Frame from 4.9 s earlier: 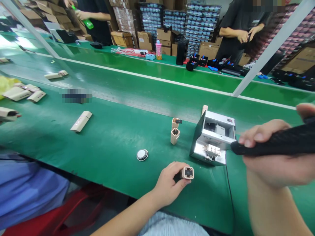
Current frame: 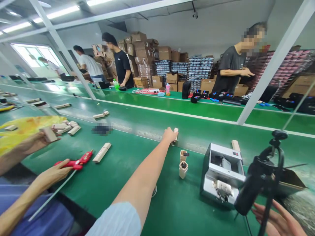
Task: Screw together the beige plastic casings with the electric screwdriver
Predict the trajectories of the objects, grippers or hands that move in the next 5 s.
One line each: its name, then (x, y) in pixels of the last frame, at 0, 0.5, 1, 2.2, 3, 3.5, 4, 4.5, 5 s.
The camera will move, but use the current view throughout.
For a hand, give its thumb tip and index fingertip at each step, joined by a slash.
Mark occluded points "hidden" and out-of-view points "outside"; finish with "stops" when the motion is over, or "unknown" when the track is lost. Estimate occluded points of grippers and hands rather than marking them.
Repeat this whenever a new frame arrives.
black electric screwdriver: (253, 184) (253, 184) (253, 184) (253, 184) (253, 184) (253, 184) (253, 184) (281, 183) (252, 164)
beige plastic casing: (176, 135) (177, 142) stops
beige plastic casing: (183, 170) (183, 170) (189, 215) (185, 231) (185, 232) (185, 230) (189, 229) (201, 218) (203, 217)
left hand: (178, 131)/(175, 129) (186, 177)/(180, 166) (191, 219)/(192, 210) outside/(198, 229) outside/(198, 228) outside/(198, 227) outside/(196, 224) (211, 227)/(206, 216) (214, 233)/(208, 217)

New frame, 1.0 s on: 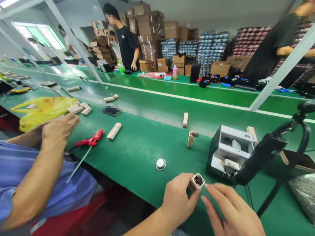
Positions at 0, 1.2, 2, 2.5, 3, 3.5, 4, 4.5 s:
black electric screwdriver: (260, 159) (260, 159) (260, 159) (260, 159) (260, 159) (300, 159) (272, 141) (269, 135)
beige plastic casing: (196, 183) (193, 194) (193, 194) (194, 193) (197, 193) (208, 186) stops
left hand: (197, 187)/(198, 180) (207, 206)/(203, 195) (207, 207)/(204, 193) (206, 204)/(204, 193) (204, 202)/(202, 190) (215, 194)/(211, 186) (218, 198)/(213, 187) (218, 198)/(213, 187)

